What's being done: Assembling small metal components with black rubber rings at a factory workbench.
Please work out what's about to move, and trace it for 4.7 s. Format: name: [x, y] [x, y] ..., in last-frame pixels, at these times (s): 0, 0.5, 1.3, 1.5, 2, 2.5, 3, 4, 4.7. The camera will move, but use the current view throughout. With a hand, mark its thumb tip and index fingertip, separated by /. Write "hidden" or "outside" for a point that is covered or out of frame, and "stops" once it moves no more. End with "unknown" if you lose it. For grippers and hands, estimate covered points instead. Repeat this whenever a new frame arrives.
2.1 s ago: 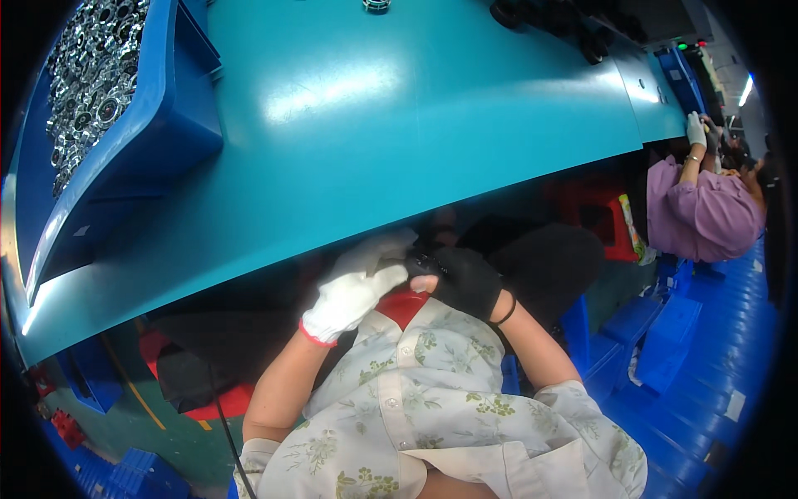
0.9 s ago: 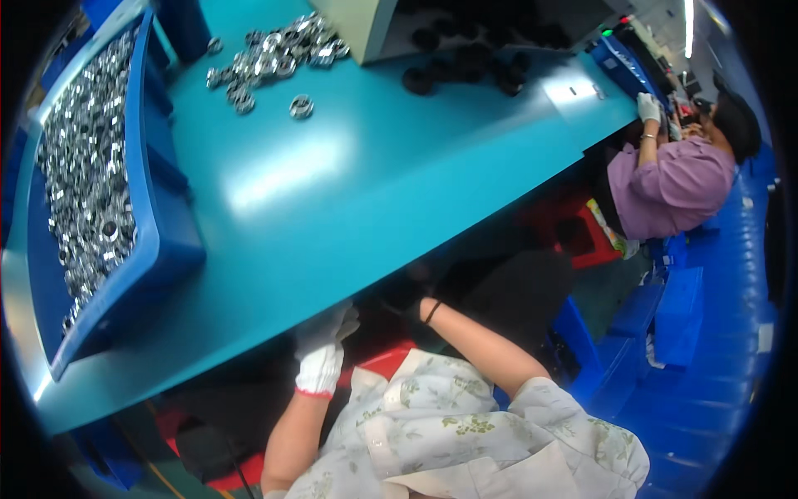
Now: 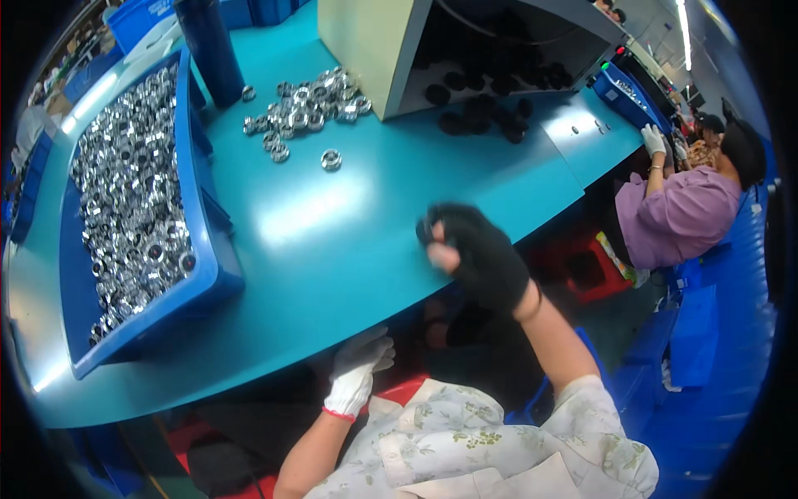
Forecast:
black rubber ring: [428, 232] [410, 351] [395, 359] [396, 367] [397, 369] [406, 356] [408, 356] [389, 345] [389, 356]
chrome metal hub: [330, 160] [330, 160] [330, 160] [330, 160] [330, 160] [330, 160] [330, 160] [355, 267] hidden
left hand: [385, 342]/[384, 332] [393, 357]/[403, 343] [395, 360]/[397, 341] [390, 365]/[400, 351] [398, 369]/[407, 357] [390, 360]/[397, 349] [395, 361]/[405, 335] [381, 347]/[380, 326] [396, 357]/[396, 341]
right hand: [436, 257]/[436, 230] [417, 369]/[416, 327] [407, 370]/[391, 340] [406, 381]/[394, 346] [403, 382]/[392, 349] [411, 374]/[411, 342] [417, 378]/[417, 344] [369, 286]/[361, 262] [399, 373]/[392, 350]

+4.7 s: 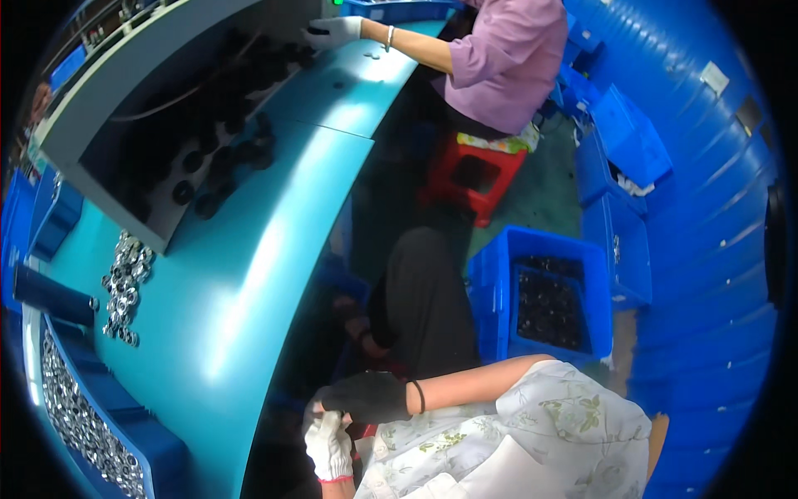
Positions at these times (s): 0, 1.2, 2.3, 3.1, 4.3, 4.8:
black rubber ring: [327, 414] [318, 410] [322, 403] [332, 391] [332, 408] [337, 406]
chrome metal hub: hidden hidden hidden [333, 390] [328, 409] [332, 407]
left hand: [336, 408]/[329, 395] [337, 404]/[336, 398] [327, 404]/[327, 404] [333, 390]/[329, 379] [332, 409]/[329, 398] [349, 407]/[354, 412]
right hand: [348, 418]/[327, 407] [343, 414]/[331, 400] [341, 412]/[329, 399] [462, 293]/[458, 279] [355, 413]/[331, 396] [359, 407]/[331, 398]

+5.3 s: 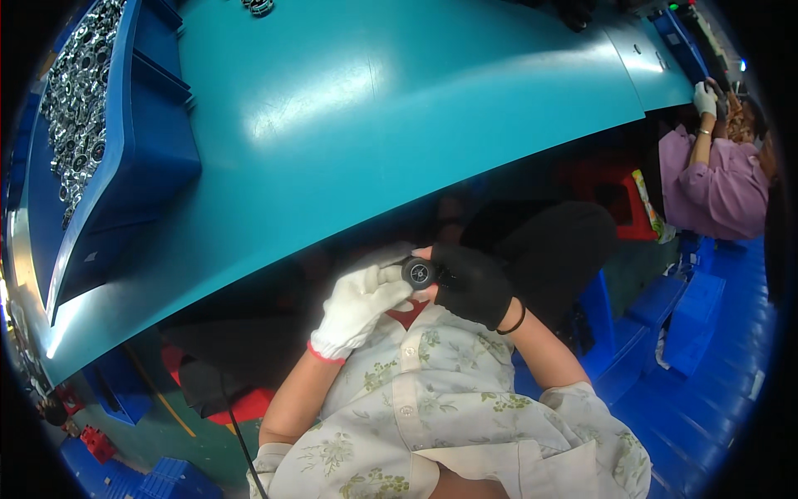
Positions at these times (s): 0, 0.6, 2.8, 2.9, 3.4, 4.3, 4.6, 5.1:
black rubber ring: [419, 272] [422, 299] hidden hidden hidden hidden hidden hidden
chrome metal hub: [419, 272] [422, 299] hidden hidden hidden hidden hidden hidden
left hand: [406, 286]/[410, 267] [408, 311]/[410, 276] outside outside outside [432, 370]/[455, 329] [442, 355]/[464, 317] [444, 255]/[453, 208]
right hand: [424, 294]/[421, 255] [439, 273]/[420, 306] [491, 336]/[482, 314] [480, 341]/[470, 319] [481, 336]/[470, 312] unknown

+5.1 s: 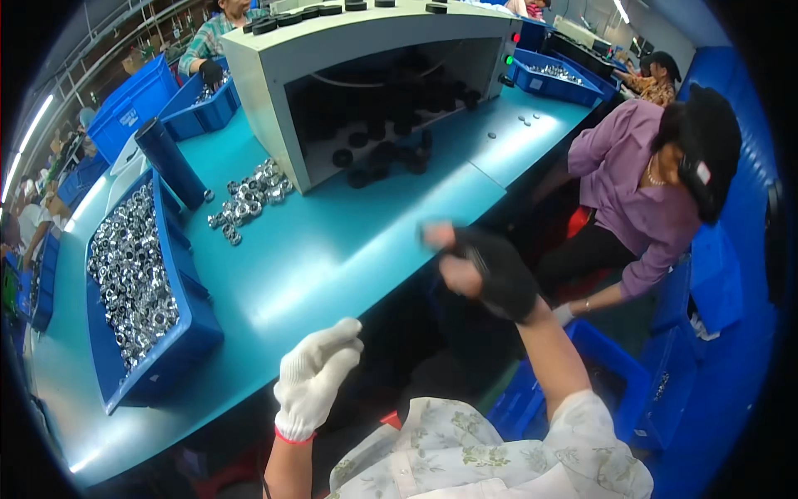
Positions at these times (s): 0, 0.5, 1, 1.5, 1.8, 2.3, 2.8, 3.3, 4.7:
pile of black rubber rings: [389, 158] [388, 165] [377, 168] [370, 170] [363, 177] stops
left hand: [354, 353]/[354, 329] [372, 274]/[357, 235] [368, 269]/[360, 233] [374, 272]/[364, 236] [376, 271]/[364, 237] [375, 273]/[364, 239] [378, 277]/[368, 240] [377, 278]/[368, 240] [342, 279]/[344, 264]
right hand: [452, 269]/[442, 223] [392, 158]/[402, 142] [382, 157]/[393, 155] [375, 170]/[385, 155] [370, 188]/[375, 161] [358, 160]/[363, 144] [308, 124]/[313, 114] [311, 132]/[315, 121] [373, 265]/[363, 253]

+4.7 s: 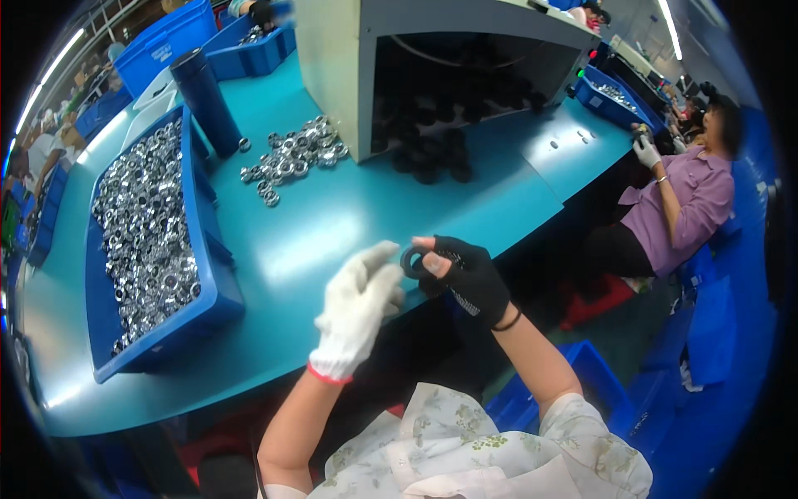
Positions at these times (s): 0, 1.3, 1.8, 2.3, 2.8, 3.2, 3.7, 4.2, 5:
black rubber ring: [416, 262] [385, 363] [331, 307] [341, 307] [334, 306] [331, 305] [328, 309] [345, 341] [381, 364]
chrome metal hub: hidden hidden hidden hidden hidden hidden [359, 224] [376, 228] [376, 228]
pile of chrome metal hubs: [294, 155] [294, 155] [294, 155] [302, 164] [324, 181] [314, 187] [322, 190] stops
left hand: [394, 269]/[394, 250] [374, 371]/[379, 345] [340, 325]/[323, 289] [348, 330]/[332, 292] [343, 327]/[327, 291] [340, 322]/[325, 287] [336, 323]/[321, 289] [337, 353]/[325, 315] [372, 369]/[378, 345]
right hand: [431, 259]/[417, 242] [399, 384]/[390, 347] [274, 203]/[273, 151] [239, 171]/[253, 153] [280, 203]/[282, 187] [324, 215]/[328, 178] [355, 240]/[351, 203] [428, 219]/[426, 200] [427, 225]/[423, 205]

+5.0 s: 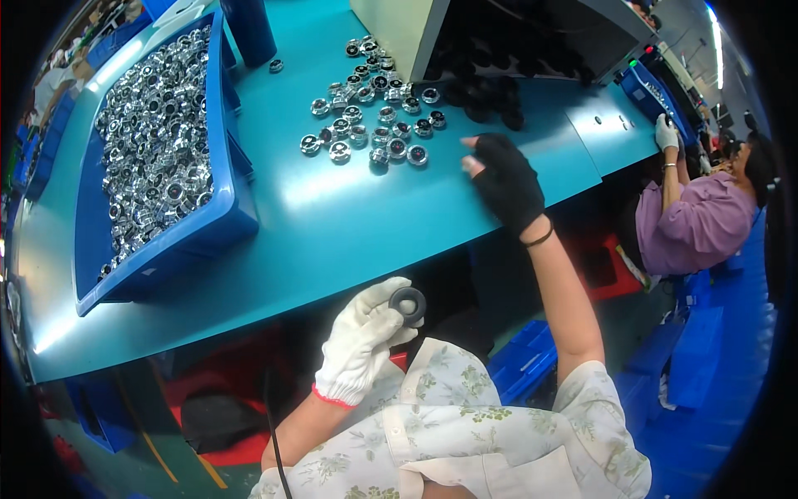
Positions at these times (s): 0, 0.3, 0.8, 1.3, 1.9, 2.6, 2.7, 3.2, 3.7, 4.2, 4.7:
black rubber ring: [407, 306] [399, 310] [394, 317] [399, 323] [395, 338] [373, 387] [376, 390] [390, 355] [392, 346] stops
chrome metal hub: [418, 156] [418, 156] [418, 156] [424, 157] [468, 163] [469, 183] [475, 181] [392, 359] [392, 351] [392, 345] [393, 343]
left hand: [399, 310]/[404, 284] [392, 319]/[394, 288] [387, 326]/[392, 297] [393, 329]/[399, 306] [384, 346]/[394, 318] [379, 385]/[391, 357] [380, 386]/[394, 359] [389, 351]/[395, 330] [404, 353]/[398, 328] [402, 353]/[392, 326] [397, 349]/[392, 327]
right hand: [474, 163]/[473, 142] [452, 178]/[449, 156] [449, 176]/[443, 158] [424, 168]/[424, 153] [462, 142]/[473, 149] [472, 190]/[470, 170] [476, 188]/[475, 167] [400, 369]/[394, 349] [410, 358]/[396, 339] [407, 350]/[401, 331] [405, 356]/[402, 341]

